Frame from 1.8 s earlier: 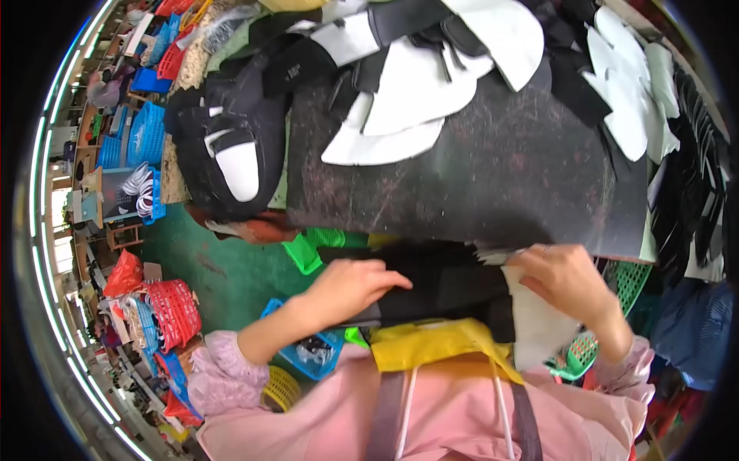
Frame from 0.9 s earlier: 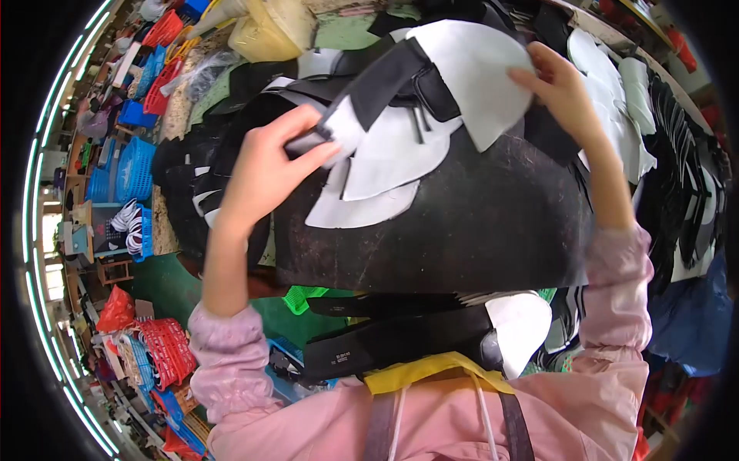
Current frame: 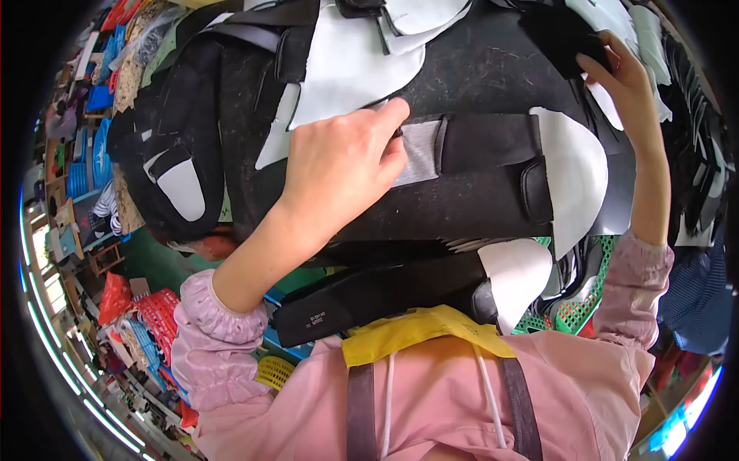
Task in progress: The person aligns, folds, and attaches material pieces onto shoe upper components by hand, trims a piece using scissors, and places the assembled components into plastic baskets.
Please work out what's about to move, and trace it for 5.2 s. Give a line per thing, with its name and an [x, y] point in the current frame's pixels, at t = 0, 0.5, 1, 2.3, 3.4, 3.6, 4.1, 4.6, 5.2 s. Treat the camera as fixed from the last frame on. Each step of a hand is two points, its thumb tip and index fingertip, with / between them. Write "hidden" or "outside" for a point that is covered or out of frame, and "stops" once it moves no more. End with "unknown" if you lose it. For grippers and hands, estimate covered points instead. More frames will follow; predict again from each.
black and white shoe upper: [468, 144] [460, 151] [456, 154] [436, 144] [452, 158] [449, 156] [457, 274] [410, 288] [410, 288]
black fabric patch: [560, 40] [499, 104] [495, 110] [418, 193] [410, 166] [409, 167] [396, 298] hidden hidden
left hand: [402, 143]/[392, 122] [401, 181]/[420, 138] [399, 189]/[424, 177] [358, 135]/[376, 112] [369, 165]/[398, 154] [365, 169]/[392, 157] [362, 296]/[390, 286] [255, 72]/[273, 54] outside
right hand: [579, 58]/[577, 39] [521, 117]/[509, 97] [518, 112]/[510, 86] [423, 181]/[420, 164] [436, 135]/[443, 120] [425, 141]/[428, 114] [526, 292]/[542, 267] [444, 8]/outside outside

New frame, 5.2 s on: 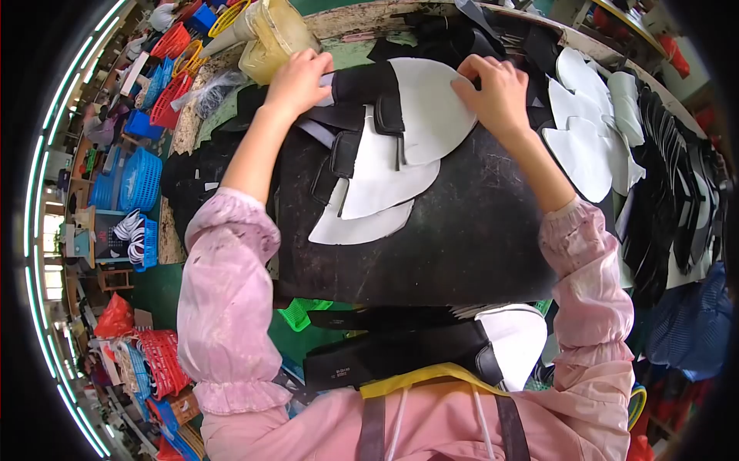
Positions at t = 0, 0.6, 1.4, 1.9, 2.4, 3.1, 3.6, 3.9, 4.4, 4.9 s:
black and white shoe upper: [369, 84] [470, 232] [466, 231] [450, 237] [445, 229] [444, 236] [435, 228] [435, 239] [440, 242] [442, 243]
black fabric patch: hidden hidden [491, 156] [488, 220] [483, 221] [478, 218] [424, 282] [402, 258] [406, 251] [404, 251]
left hand: [323, 85]/[328, 68] [428, 232]/[420, 217] [477, 149]/[471, 163] [409, 237]/[401, 215] [401, 225]/[388, 213] [398, 240]/[392, 217] [373, 232]/[386, 212] [378, 238]/[385, 209] [384, 251]/[389, 239] [381, 251]/[391, 244]
right hand: [456, 85]/[464, 74] [560, 146]/[563, 135] [507, 153]/[506, 122] [494, 222]/[483, 203] [493, 224]/[490, 200] [488, 217]/[485, 205] [433, 271]/[425, 260] [405, 245]/[402, 232] [428, 231]/[429, 221] [423, 229]/[425, 220]

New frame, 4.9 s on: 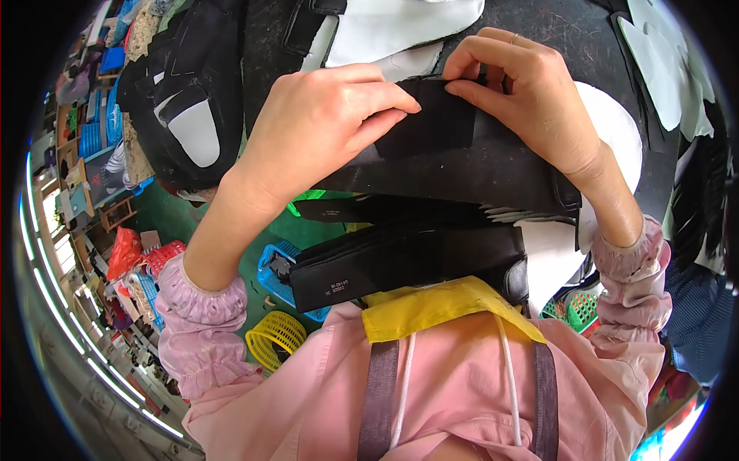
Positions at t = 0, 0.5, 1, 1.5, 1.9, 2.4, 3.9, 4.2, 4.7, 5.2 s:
black and white shoe upper: [479, 115] [473, 115] [465, 250] [435, 256] stops
black and white shoe upper: outside outside outside outside [515, 8] [543, 87] [520, 103] [537, 100] [501, 100] [488, 105]
black fabric patch: [427, 118] [427, 121] [409, 267] hidden hidden hidden hidden hidden hidden hidden
black fabric patch: hidden hidden hidden hidden hidden hidden hidden outside [551, 87] [556, 85]
left hand: [390, 117]/[406, 106] [388, 120]/[404, 114] [383, 270]/[402, 258] unknown
right hand: [458, 87]/[464, 73] [430, 96]/[442, 74] [543, 263]/[540, 248] outside [619, 165]/[605, 142] [657, 213]/[637, 196] unknown

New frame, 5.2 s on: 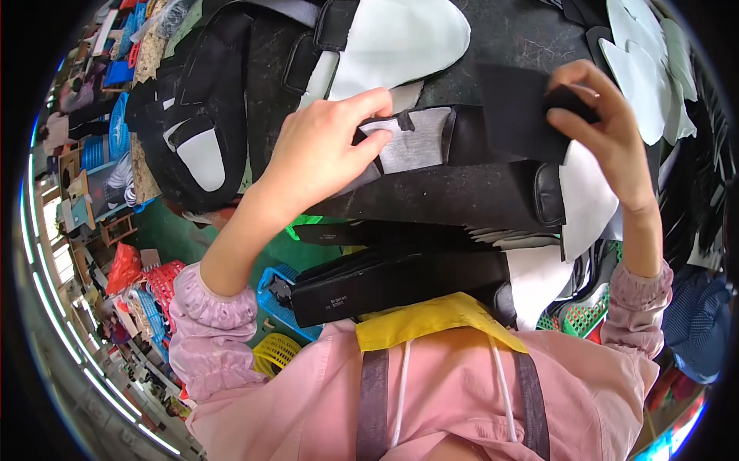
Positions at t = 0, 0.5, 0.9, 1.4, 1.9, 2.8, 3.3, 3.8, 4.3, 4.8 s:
black and white shoe upper: [465, 135] [463, 129] [453, 128] [450, 132] [457, 137] [456, 137] [473, 179] [425, 277] stops
black and white shoe upper: [387, 40] [387, 40] [387, 40] [387, 40] [387, 40] [387, 40] [387, 40] [387, 40] [475, 14] outside
black and white shoe upper: [321, 78] [321, 78] [321, 78] [321, 78] [321, 78] [321, 78] [321, 78] [321, 78] [295, 54] [214, 76]
black fabric patch: [525, 112] [513, 133] [425, 156] [403, 147] [407, 145] [404, 147] [397, 200] hidden hidden hidden
left hand: [388, 132]/[376, 114] [378, 119]/[384, 101] [358, 111]/[380, 78] [372, 124]/[384, 70] [360, 138]/[378, 132] [361, 145]/[388, 139] [347, 204]/[378, 186] [305, 181]/[325, 144] [224, 82]/[229, 59] [142, 123]/[119, 82]
right hand: [551, 119]/[546, 93] [528, 134]/[518, 102] [430, 149]/[429, 131] [413, 131]/[415, 113] [439, 115]/[443, 105] [420, 105]/[422, 80] [546, 167]/[565, 153] [492, 87]/[434, 40] [632, 134]/[593, 95] [340, 72]/[339, 39]

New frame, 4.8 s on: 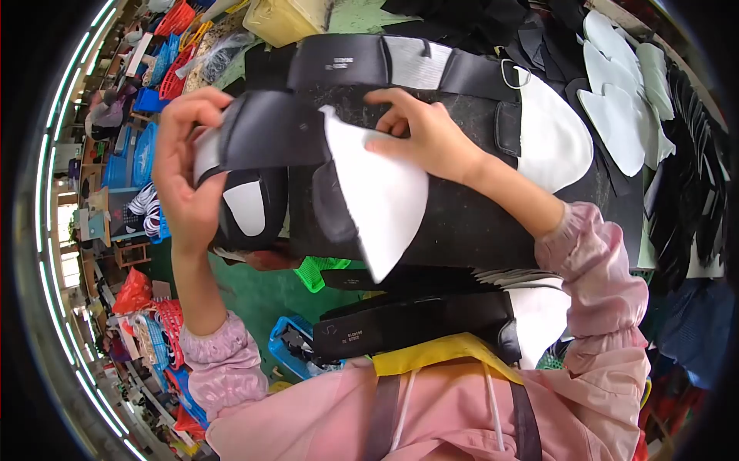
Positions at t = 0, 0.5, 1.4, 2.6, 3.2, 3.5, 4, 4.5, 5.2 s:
black and white shoe upper: [277, 133] [320, 165] [486, 188] [503, 197] [503, 197] [503, 197] [482, 212] [478, 203] [478, 200]
black fabric patch: hidden hidden hidden hidden [526, 62] [478, 89] [482, 172] [442, 206] [441, 204]
left hand: [225, 156]/[214, 118] [242, 176]/[238, 134] [432, 170]/[409, 159] [461, 128]/[465, 124] [468, 34]/[472, 29] [478, 78]/[494, 68] [408, 200]/[406, 179] [407, 190]/[408, 157] [405, 201]/[432, 194]
right hand: [372, 141]/[369, 113] [412, 202]/[395, 179] [518, 190]/[522, 174] [578, 63]/[591, 62] [550, 45]/[542, 45] [495, 102]/[498, 70] [503, 176]/[501, 172] [458, 198]/[461, 194] [462, 184]/[466, 173]

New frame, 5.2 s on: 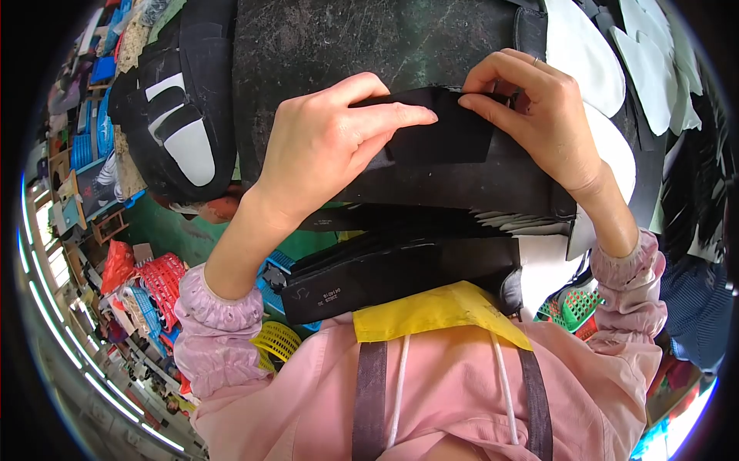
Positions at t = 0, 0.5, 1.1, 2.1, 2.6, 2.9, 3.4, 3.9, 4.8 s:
black and white shoe upper: [554, 52] [554, 52] [554, 52] [476, 41] [464, 30] [464, 30] [464, 30] [464, 30] [459, 42]
black and white shoe upper: [485, 124] [484, 122] [528, 233] hidden hidden hidden hidden hidden hidden
black fabric patch: [439, 127] [436, 128] [464, 268] hidden hidden hidden hidden hidden hidden
black fabric patch: hidden hidden hidden outside [556, 18] [507, 43] [414, 105] [366, 20] [510, 104]
black fabric patch: hidden hidden hidden hidden [575, 52] outside hidden hidden hidden
white rubber band: outside outside outside outside outside outside outside [391, 228] [391, 228]
left hand: [387, 122]/[427, 112] [380, 127]/[426, 118] [387, 299]/[433, 261] [409, 39]/[386, 24] [534, 26]/[502, 22] [495, 115]/[467, 103] [360, 108]/[345, 108] [270, 30]/[284, 37] [361, 54]/[353, 38]
right hand: [469, 102]/[476, 88] [459, 85]/[475, 62] [588, 274]/[615, 253] [621, 8]/[626, 3] outside/[600, 15] outside [515, 11]/[520, 5] [478, 66]/[477, 1] [535, 110]/[543, 74]

